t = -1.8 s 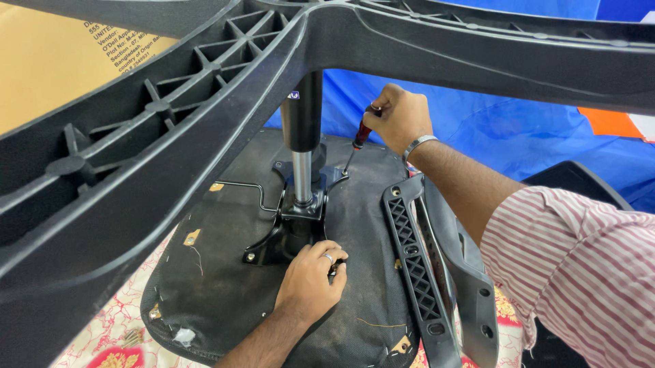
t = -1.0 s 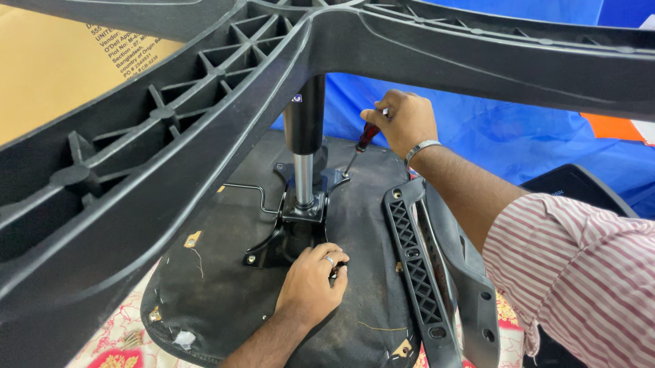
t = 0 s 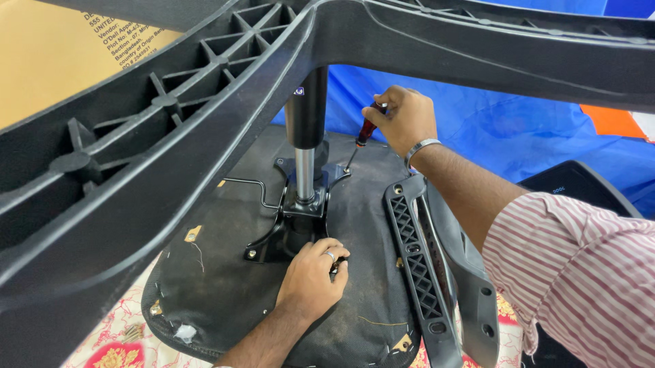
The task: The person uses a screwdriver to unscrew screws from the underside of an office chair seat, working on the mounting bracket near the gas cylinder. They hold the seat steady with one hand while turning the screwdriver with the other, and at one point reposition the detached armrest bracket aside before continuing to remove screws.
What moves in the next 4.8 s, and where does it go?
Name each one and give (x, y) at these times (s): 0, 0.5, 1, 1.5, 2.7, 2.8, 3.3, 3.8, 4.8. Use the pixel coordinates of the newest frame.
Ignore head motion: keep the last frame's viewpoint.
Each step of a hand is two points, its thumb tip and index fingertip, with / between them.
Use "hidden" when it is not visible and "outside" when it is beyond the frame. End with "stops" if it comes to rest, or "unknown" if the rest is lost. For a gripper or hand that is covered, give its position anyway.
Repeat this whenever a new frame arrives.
red and black screwdriver: (365, 131) (369, 131) (384, 134) (388, 258) (284, 274) (279, 275) (269, 271) (292, 273) (496, 285)
left hand: (344, 264)/(345, 257) (343, 265)/(345, 258) (342, 265)/(344, 258) (335, 262)/(340, 250) (139, 281)/(135, 271) (132, 299)/(132, 291) (166, 340)/(170, 328) (156, 290)/(156, 285) (400, 328)/(398, 319)
right hand: (369, 115)/(381, 102) (370, 117)/(383, 103) (390, 117)/(412, 103) (399, 240)/(419, 219) (282, 279)/(307, 251) (275, 280)/(301, 251) (268, 276)/(287, 246) (287, 279)/(320, 246) (485, 288)/(554, 261)

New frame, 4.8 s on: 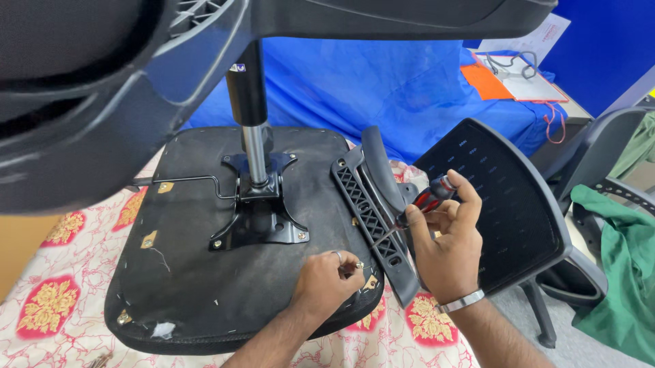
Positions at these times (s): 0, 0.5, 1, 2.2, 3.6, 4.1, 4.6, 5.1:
red and black screwdriver: (420, 206) (409, 216) (405, 221) (421, 228) (414, 227) (398, 225) (400, 226) (394, 227)
metal screw: (359, 266) (368, 275) (370, 275) (362, 266) (374, 280) stops
left hand: (358, 269)/(356, 264) (368, 282)/(367, 275) (370, 283)/(368, 277) (360, 270)/(361, 263) (374, 287)/(372, 280) stops
right hand: (413, 211)/(455, 177) (402, 222)/(438, 187) (400, 227)/(435, 193) (417, 232)/(454, 200) (407, 233)/(442, 191) (400, 228)/(411, 186) (403, 226)/(411, 191) (397, 229)/(409, 194)

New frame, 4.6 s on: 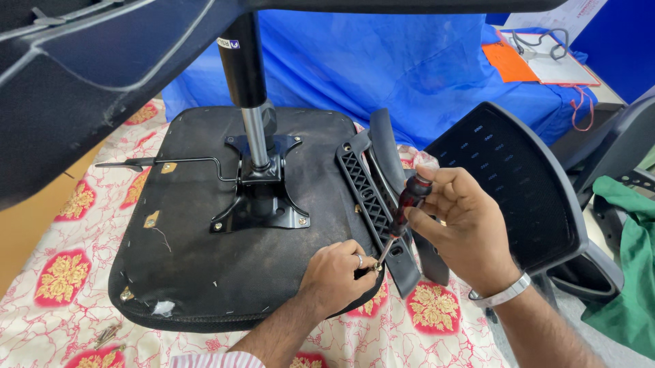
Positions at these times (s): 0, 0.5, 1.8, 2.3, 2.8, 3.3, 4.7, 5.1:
right hand: (408, 211)/(417, 175) (401, 215)/(415, 178) (400, 209)/(417, 183) (393, 206)/(419, 185) (401, 210)/(410, 181) (396, 209)/(421, 188) (398, 210)/(418, 187) (395, 205)/(415, 188)

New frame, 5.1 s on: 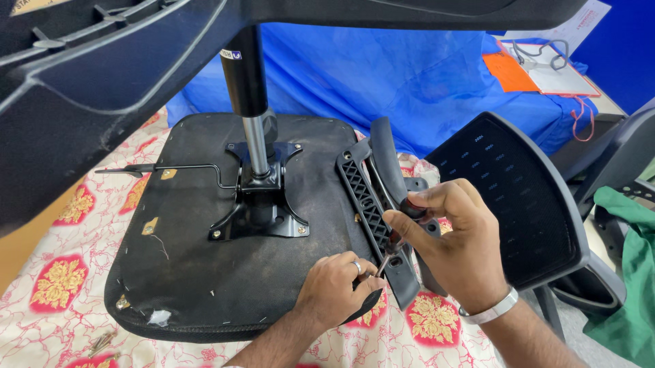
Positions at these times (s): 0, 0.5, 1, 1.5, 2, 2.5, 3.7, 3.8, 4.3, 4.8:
right hand: (394, 216)/(414, 199) (398, 227)/(413, 202) (395, 224)/(409, 204) (397, 224)/(407, 200) (391, 232)/(411, 207) (398, 223)/(408, 200) (395, 219)/(412, 202) (399, 218)/(410, 199) stops

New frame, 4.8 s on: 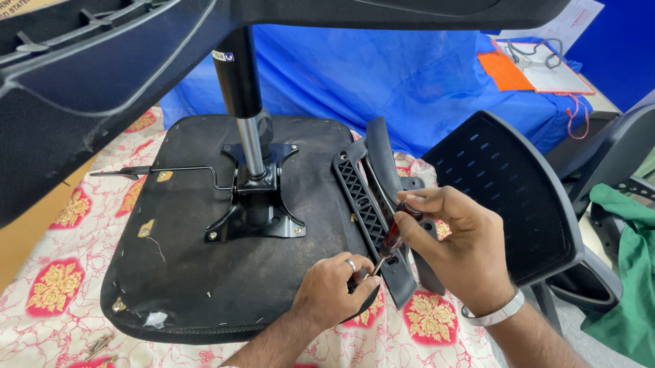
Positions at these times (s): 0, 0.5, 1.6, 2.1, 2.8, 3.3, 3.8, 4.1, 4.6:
left hand: (376, 281)/(368, 274) (383, 279)/(371, 268) (386, 274)/(374, 263) stops

